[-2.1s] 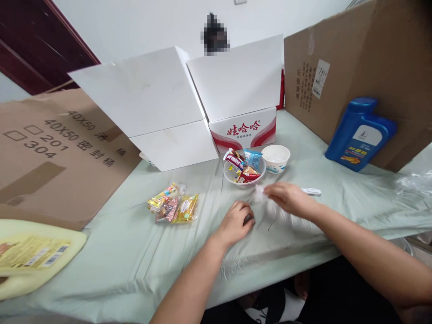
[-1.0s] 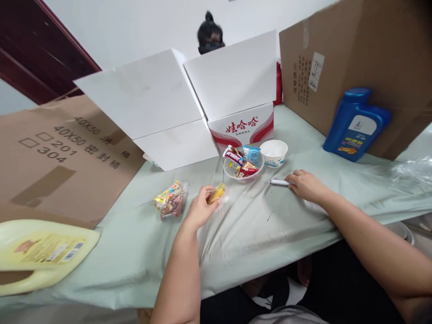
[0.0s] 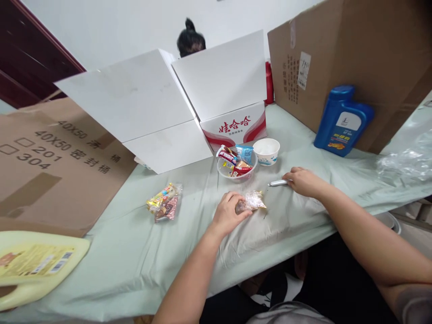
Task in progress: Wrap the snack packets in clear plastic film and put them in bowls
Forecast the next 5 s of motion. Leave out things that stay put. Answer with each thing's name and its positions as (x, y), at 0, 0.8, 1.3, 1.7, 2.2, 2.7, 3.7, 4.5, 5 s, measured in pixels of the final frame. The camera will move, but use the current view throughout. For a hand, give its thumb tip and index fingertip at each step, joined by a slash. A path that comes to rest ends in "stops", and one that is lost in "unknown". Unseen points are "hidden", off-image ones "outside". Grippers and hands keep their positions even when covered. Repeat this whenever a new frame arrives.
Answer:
golden yellow snack packet: (251, 202) (245, 201) (247, 190) (248, 195) (251, 198) (253, 206) (240, 200) (240, 194) (226, 161)
clear plastic film: (252, 200) (237, 201) (238, 195) (243, 196) (245, 199) (241, 210) (246, 227) (248, 224) (244, 220)
white utility knife: (281, 183) (291, 180) stops
left hand: (248, 211)/(245, 202) (223, 198)/(225, 186) (219, 197)/(219, 201) (229, 199)/(233, 185) (238, 205)/(245, 200) (243, 235)/(247, 241) (225, 193)/(228, 193) (234, 203)/(237, 193) (219, 167)/(214, 159)
right hand: (287, 181)/(282, 181) (251, 207)/(250, 192) (266, 183)/(264, 184) (269, 188)/(268, 187) (262, 197)/(265, 196) (268, 214)/(268, 209) (284, 236)/(279, 233) (277, 230)/(264, 196) (274, 227)/(264, 196)

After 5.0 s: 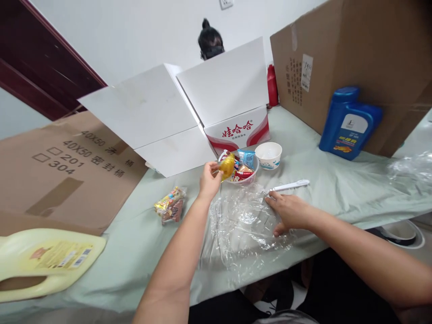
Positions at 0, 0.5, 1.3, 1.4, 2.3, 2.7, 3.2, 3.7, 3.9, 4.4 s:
clear plastic film: (244, 225) (254, 230) (249, 217) (248, 217) (249, 214) (252, 222) (257, 218) (253, 214) (254, 214) (249, 222)
left hand: (221, 171)/(216, 164) (243, 216)/(240, 205) (244, 228)/(244, 210) (244, 228)/(244, 210) (247, 230)/(243, 209) (254, 233)/(252, 211) (252, 231)/(248, 210) (237, 220)/(232, 204) (235, 215)/(231, 204) (235, 271)/(233, 233)
right hand: (275, 233)/(266, 201) (283, 230)/(281, 207) (263, 203)/(265, 199) (261, 201)/(261, 200) (273, 196)/(267, 189) (260, 205)/(255, 194) (286, 225)/(281, 216) (305, 253)/(299, 235) (298, 237)/(292, 225) (276, 215)/(276, 209)

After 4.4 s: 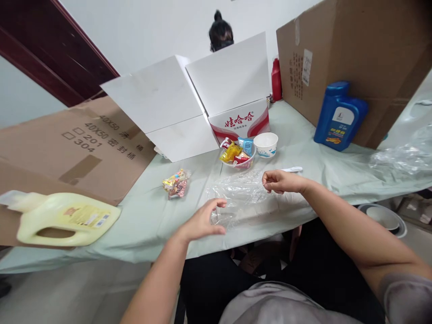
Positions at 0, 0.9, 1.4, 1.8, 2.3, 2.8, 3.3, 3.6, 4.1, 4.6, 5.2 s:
clear plastic film: (241, 195) (232, 192) (234, 191) (234, 191) (234, 192) (238, 192) (239, 195) (242, 193) (243, 192) (242, 189) (241, 187)
left hand: (227, 230)/(228, 204) (203, 188)/(198, 185) (209, 185)/(207, 184) (199, 186)/(197, 185) (209, 209)/(201, 192) (207, 208)/(210, 201) (206, 197)/(208, 197) (230, 213)/(230, 196) (215, 209)/(221, 209) (212, 191)/(215, 191) (215, 187)/(215, 189)
right hand: (264, 190)/(266, 186) (257, 173)/(256, 176) (256, 178)/(257, 178) (261, 169)/(263, 166) (266, 195)/(254, 175) (273, 194)/(262, 185) (263, 183)/(261, 186) (268, 203)/(259, 183) (279, 201)/(275, 205) (270, 180)/(267, 183) (269, 179)/(267, 178)

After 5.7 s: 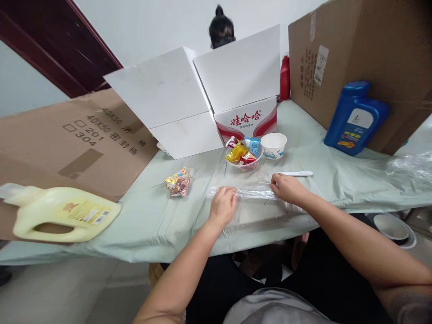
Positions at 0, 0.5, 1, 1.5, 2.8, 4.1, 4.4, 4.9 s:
clear plastic film: (248, 192) (266, 196) (265, 194) (260, 205) (254, 191) hidden hidden hidden
yellow snack stick packets: (176, 177) (176, 177) (176, 177) (176, 177) (176, 177) (176, 177) (173, 182) (170, 160)
clear plastic film: (179, 176) (179, 176) (179, 176) (179, 176) (179, 176) (179, 176) (173, 182) (172, 159)
white utility knife: (296, 174) (296, 174) (296, 174) (296, 174) (296, 174) (296, 174) (286, 173) (285, 173)
left hand: (234, 194)/(236, 190) (260, 229)/(262, 199) (259, 227)/(268, 211) (254, 216)/(258, 200) (243, 182)/(246, 180) (279, 141)/(274, 138) (205, 170)/(200, 162) (177, 162)/(171, 160)
right hand: (273, 184)/(273, 186) (267, 177)/(264, 185) (265, 176)/(262, 171) (258, 196)/(254, 193) (262, 200)/(261, 198) (272, 185)/(270, 183) (293, 172)/(295, 169) (295, 173)/(291, 173)

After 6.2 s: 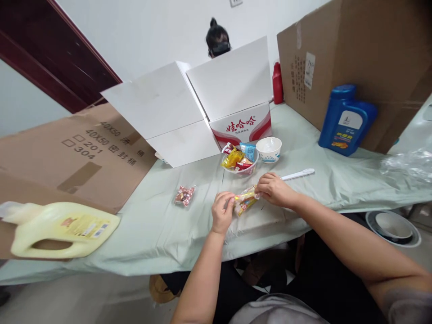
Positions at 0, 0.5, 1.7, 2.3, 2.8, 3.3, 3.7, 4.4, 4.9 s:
yellow snack stick packets: (245, 201) (245, 199) (225, 197) (248, 141) (257, 142) (252, 148) (249, 149) (248, 157) (247, 157)
clear plastic film: (246, 199) (250, 201) (238, 210) (244, 208) (240, 205) stops
left hand: (232, 198)/(234, 197) (239, 212)/(241, 201) (223, 208)/(223, 187) (253, 146)/(244, 132) (259, 148)/(254, 145) (250, 146)/(249, 141) (246, 149)/(242, 147) (255, 141)/(266, 131) (254, 143)/(250, 138)
right hand: (258, 193)/(254, 193) (265, 210)/(270, 214) (252, 211)/(246, 188) (252, 211)/(247, 190) stops

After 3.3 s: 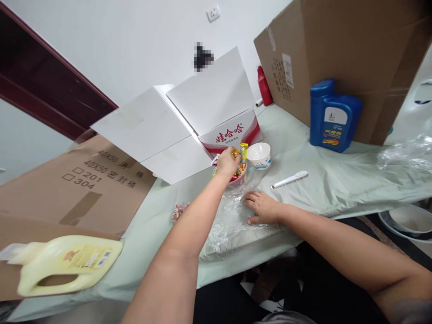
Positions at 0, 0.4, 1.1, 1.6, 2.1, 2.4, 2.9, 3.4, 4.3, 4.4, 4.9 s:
yellow snack stick packets: (240, 157) (238, 159) (238, 168) (237, 167) (234, 164) stops
clear plastic film: (229, 221) (230, 221) (230, 223) (230, 220) (238, 224) (237, 227) (237, 219) (236, 207) (244, 212) stops
left hand: (238, 156)/(237, 151) (234, 159)/(230, 158) (242, 150)/(252, 138) (240, 153)/(236, 148) (224, 214)/(220, 201) (223, 212)/(225, 206) (218, 230)/(220, 219) (217, 218)/(216, 220) (215, 209)/(217, 210) (215, 209)/(216, 211) (212, 209)/(212, 213)
right hand: (248, 224)/(242, 203) (248, 224)/(242, 204) (248, 223)/(242, 204) (248, 223)/(243, 203) (256, 233)/(248, 198) (254, 219)/(250, 202) (253, 201)/(252, 198) (267, 215)/(268, 220) (273, 194)/(276, 196) (275, 195)/(276, 197) (268, 191)/(274, 195)

